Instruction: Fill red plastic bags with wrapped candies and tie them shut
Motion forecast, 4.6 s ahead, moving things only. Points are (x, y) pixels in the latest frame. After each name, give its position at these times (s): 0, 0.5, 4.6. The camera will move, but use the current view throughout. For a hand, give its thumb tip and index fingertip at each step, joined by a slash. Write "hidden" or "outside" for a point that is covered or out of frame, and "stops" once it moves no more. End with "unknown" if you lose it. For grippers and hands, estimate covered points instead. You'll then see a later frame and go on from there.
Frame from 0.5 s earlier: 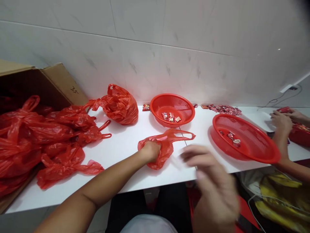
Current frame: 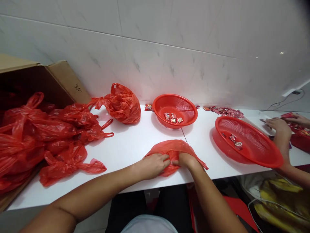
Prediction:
red plastic bag: (170, 154) (164, 163) (167, 147)
left hand: (164, 167)/(169, 165) (157, 161)/(158, 143) (145, 135)/(143, 130)
right hand: (171, 158)/(174, 154) (202, 162)/(205, 147) (229, 148)/(225, 145)

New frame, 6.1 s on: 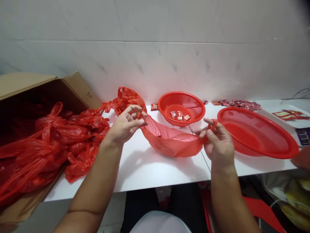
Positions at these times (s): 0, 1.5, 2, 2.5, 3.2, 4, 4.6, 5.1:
red plastic bag: (172, 140) (160, 156) (165, 151) (160, 158) (125, 149) (106, 142) stops
red plastic bag: hidden hidden hidden hidden hidden hidden (128, 93) (112, 58)
left hand: (144, 122)/(139, 111) (161, 137)/(166, 138) (144, 141)/(144, 142) (164, 156)/(161, 136) (120, 154)/(120, 150) (126, 104)/(121, 100) (130, 97)/(119, 94) (114, 66)/(100, 55)
right hand: (205, 130)/(203, 121) (164, 141)/(155, 139) (189, 149)/(189, 157) (162, 147)/(166, 156) (129, 157)/(128, 154) (168, 133)/(168, 135) stops

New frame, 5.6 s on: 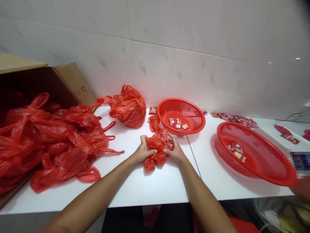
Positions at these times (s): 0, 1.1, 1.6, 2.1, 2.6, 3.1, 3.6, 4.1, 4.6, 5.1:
red plastic bag: (158, 145) (154, 142) (161, 137) (188, 144) (183, 161) (173, 152) (174, 145) (167, 151) (167, 153) (169, 156)
red plastic bag: (151, 162) (152, 158) (153, 161) (157, 140) (152, 121) (155, 128) stops
small twisted red plastic bag: (154, 124) (154, 124) (154, 124) (154, 124) (146, 119) stops
left hand: (158, 151)/(149, 140) (145, 146)/(142, 136) (144, 144)/(142, 133) (158, 161)/(161, 149) (156, 131)/(153, 122) (171, 160)/(172, 147) (161, 159)/(162, 159) (171, 154)/(176, 151) (158, 162)/(157, 140) (166, 164)/(162, 149)
right hand: (164, 149)/(167, 134) (175, 143)/(175, 142) (186, 140)/(187, 135) (208, 138)/(201, 137) (200, 138)/(199, 135) (203, 139)/(199, 135) (199, 136)/(197, 132) (196, 140)/(192, 133) (195, 139)/(191, 134) (185, 153)/(179, 149)

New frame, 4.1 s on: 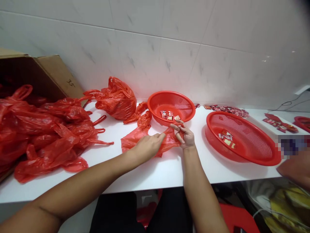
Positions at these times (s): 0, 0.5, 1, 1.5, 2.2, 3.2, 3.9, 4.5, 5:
red plastic bag: (153, 140) (152, 142) (153, 144) (163, 151) (168, 158) (165, 162) (162, 159) stops
large red plastic colander: (241, 138) (241, 138) (241, 138) (241, 138) (238, 134) (168, 111) (181, 114) (253, 112) (239, 138)
bunch of red and gold wrapped candies: (226, 138) (226, 138) (226, 138) (226, 138) (226, 138) (168, 128) (164, 143) (153, 150) (153, 150)
left hand: (155, 142)/(162, 140) (145, 152)/(144, 132) (152, 154)/(149, 140) (149, 162)/(152, 150) (151, 157)/(158, 139) (149, 159)/(160, 138) (147, 154)/(158, 138) (144, 152)/(154, 138) (144, 142)/(151, 141)
right hand: (181, 128)/(177, 122) (179, 127)/(176, 122) (165, 138)/(160, 134) (167, 170)/(165, 151) (252, 155)/(248, 156) (187, 145)/(182, 143) (189, 152)/(189, 151) (231, 149)/(226, 145) (237, 149)/(224, 146)

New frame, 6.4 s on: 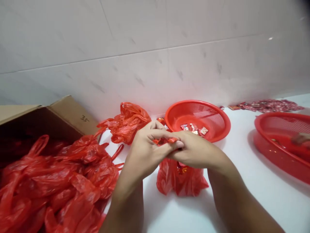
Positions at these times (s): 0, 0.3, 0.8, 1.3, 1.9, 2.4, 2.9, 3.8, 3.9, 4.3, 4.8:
red plastic bag: (180, 175) (191, 162) (191, 158) (184, 167) (178, 156) (174, 168) (181, 165) (77, 216) stops
red plastic bag: (173, 171) (173, 171) (173, 171) (173, 171) (173, 171) (173, 171) (173, 171) (169, 138) (169, 137) (173, 145) (180, 147)
bunch of red and gold wrapped candies: (182, 168) (199, 164) hidden hidden hidden hidden hidden hidden hidden hidden hidden
left hand: (182, 143)/(179, 141) (182, 132)/(184, 129) (192, 146)/(184, 120) (186, 143)/(190, 127) (162, 136)/(164, 139) (174, 132)/(179, 132) unknown
right hand: (167, 155)/(176, 153) (177, 129)/(191, 147) (188, 125)/(184, 136) (205, 141)/(184, 143) (193, 134)/(190, 139) (180, 158)/(185, 165) (166, 147)/(177, 157) (261, 101)/(248, 109) (261, 101)/(249, 110) (240, 110)/(231, 114) (207, 119)/(206, 129)

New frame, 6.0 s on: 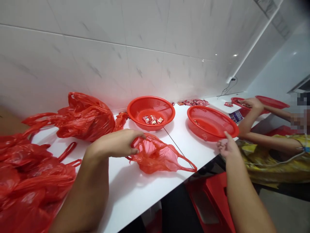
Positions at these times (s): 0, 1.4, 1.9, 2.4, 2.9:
large red plastic colander: (211, 124) (184, 101) (185, 98) (190, 95) (216, 110)
left hand: (135, 151)/(147, 141) (139, 144)/(146, 132) (132, 136)/(140, 130) (132, 139)/(140, 131) (132, 142)/(140, 134)
right hand: (222, 134)/(221, 137) (194, 143)/(202, 151) (194, 142)/(201, 155) (194, 142)/(200, 148) (201, 134)/(205, 137)

